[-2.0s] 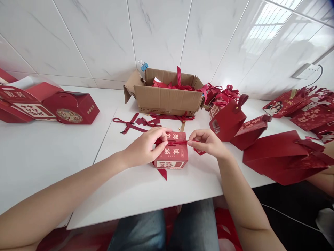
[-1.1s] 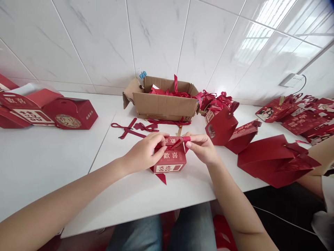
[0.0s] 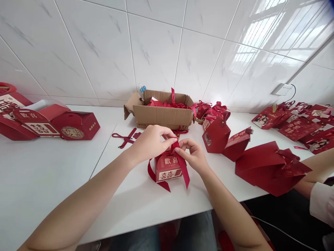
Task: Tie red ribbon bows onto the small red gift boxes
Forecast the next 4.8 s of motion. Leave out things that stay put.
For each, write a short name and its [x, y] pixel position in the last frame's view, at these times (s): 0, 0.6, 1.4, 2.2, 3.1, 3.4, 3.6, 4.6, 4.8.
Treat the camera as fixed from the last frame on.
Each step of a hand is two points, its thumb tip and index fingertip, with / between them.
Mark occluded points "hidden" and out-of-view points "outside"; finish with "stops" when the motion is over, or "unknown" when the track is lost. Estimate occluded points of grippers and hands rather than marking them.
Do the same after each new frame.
small red gift box with cream lettering: [169, 166] [169, 165] [171, 166] [164, 163] [165, 162] [164, 162] [165, 158] stops
red satin ribbon: [175, 146] [177, 144] [175, 149] [158, 146] [168, 142] [169, 140] [168, 140] [170, 138] [172, 137]
left hand: [177, 139]/[176, 143] [178, 142]/[176, 143] [167, 157]/[165, 156] [153, 141]/[152, 144] [173, 140]/[165, 146] [170, 142]/[166, 145] [170, 140]/[168, 142] [169, 144]/[170, 141] [170, 142]/[171, 138]
right hand: [175, 149]/[176, 147] [176, 148]/[177, 148] [176, 152]/[176, 153] [165, 148]/[162, 152] [169, 142]/[168, 145] [170, 143]/[171, 136] [170, 143]/[168, 145] [173, 140]/[172, 146] [172, 139]/[172, 146]

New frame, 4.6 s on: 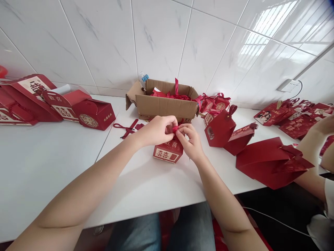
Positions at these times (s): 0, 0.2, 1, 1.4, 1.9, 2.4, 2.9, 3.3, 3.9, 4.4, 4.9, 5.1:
red satin ribbon: [175, 130] [176, 129] [174, 128] [176, 131] [177, 136] [172, 134] [170, 135] [169, 134] [170, 136] stops
left hand: [174, 135]/[175, 132] [175, 134]/[176, 129] [173, 131]/[173, 125] [173, 131]/[175, 126] [173, 137]/[169, 139] [167, 133]/[169, 136] [163, 132]/[166, 136] [163, 132]/[166, 135] [167, 135]/[169, 137] stops
right hand: [177, 131]/[177, 137] [177, 130]/[176, 138] [176, 131]/[174, 135] [176, 130]/[175, 138] [176, 130]/[174, 138] [176, 134]/[172, 136] [174, 138]/[173, 129] [177, 137]/[176, 138] [177, 137]/[170, 130] [179, 141]/[178, 123] [182, 136]/[178, 126] [175, 138]/[170, 131]

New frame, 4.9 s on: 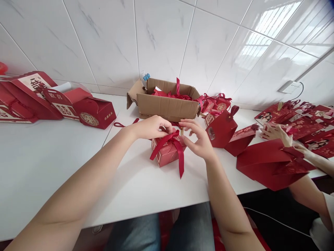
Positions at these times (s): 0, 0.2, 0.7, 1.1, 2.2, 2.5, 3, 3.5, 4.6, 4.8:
red satin ribbon: [173, 137] [172, 137] [172, 137] [171, 136] [171, 137] [169, 135] [169, 135] [171, 137] [182, 146] [181, 148]
left hand: [167, 135]/[171, 138] [167, 135]/[170, 137] [166, 133]/[166, 136] [164, 132]/[166, 135] [163, 130]/[161, 133] [162, 130]/[160, 132] [162, 130]/[159, 132] [160, 128]/[161, 128] [176, 144]/[175, 150] [175, 144]/[172, 152]
right hand: [183, 136]/[179, 125] [177, 137]/[171, 131] [183, 137]/[170, 135] [183, 139]/[170, 134] [181, 140]/[168, 135] [182, 142]/[170, 134] [183, 144]/[170, 134] [183, 145]/[168, 134] [184, 138]/[180, 145] [183, 139]/[176, 143]

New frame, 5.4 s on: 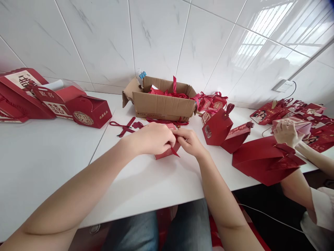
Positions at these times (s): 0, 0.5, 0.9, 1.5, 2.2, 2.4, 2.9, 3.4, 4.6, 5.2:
red satin ribbon: [173, 147] [163, 133] [161, 144] [161, 135] [163, 139] [162, 138] [164, 137] stops
left hand: [166, 143]/[165, 151] [157, 148]/[155, 152] [160, 144]/[155, 147] [159, 146]/[149, 144] [165, 139]/[154, 145] [162, 129]/[162, 129] [162, 128]/[160, 131] [162, 127]/[161, 131] [163, 123]/[161, 125] [162, 122]/[162, 126]
right hand: [180, 137]/[167, 136] [177, 138]/[166, 133] [179, 140]/[166, 137] [178, 141]/[165, 137] [178, 141]/[165, 137] [177, 140]/[165, 135] [176, 138]/[167, 131] [176, 141]/[164, 136] stops

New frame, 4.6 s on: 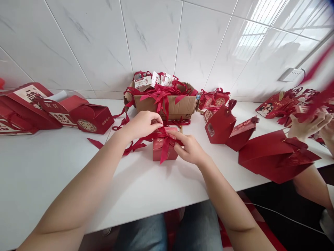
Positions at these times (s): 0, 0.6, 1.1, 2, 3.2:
small red gift box with cream lettering: [165, 146] [163, 146] [163, 145] [163, 146] [159, 138]
red satin ribbon: [165, 137] [164, 136] [163, 135] [170, 134] [165, 125]
left hand: [162, 125]/[162, 127] [162, 124]/[162, 128] [162, 123]/[161, 126] [170, 129]/[167, 130] [163, 124]/[159, 127]
right hand: [176, 145]/[166, 132] [176, 143]/[166, 137] [175, 141]/[165, 137] [182, 126]/[181, 124] [171, 145]/[169, 148]

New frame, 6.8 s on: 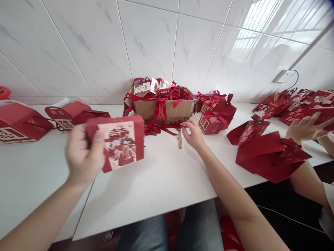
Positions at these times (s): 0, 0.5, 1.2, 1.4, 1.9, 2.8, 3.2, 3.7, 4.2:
red gift box with wedding couple illustration: [118, 144] [145, 136] stops
thin gold strip: [180, 139] [180, 139] [184, 136] [187, 133] [167, 135] [160, 154] [159, 158] [157, 159] [155, 159]
left hand: [98, 130]/[99, 126] [141, 136]/[132, 130] [143, 142]/[133, 133] [144, 142]/[133, 131] [163, 163]/[166, 156] [161, 160]/[162, 161] [163, 159]/[163, 160] [161, 158]/[161, 160] [149, 151]/[143, 141]
right hand: [183, 129]/[180, 127] [182, 153]/[181, 147] [187, 146]/[187, 147] [191, 137]/[190, 138] [177, 143]/[178, 145] [168, 160]/[167, 153] [169, 163]/[160, 160] [166, 162]/[164, 163] [166, 161]/[164, 163]

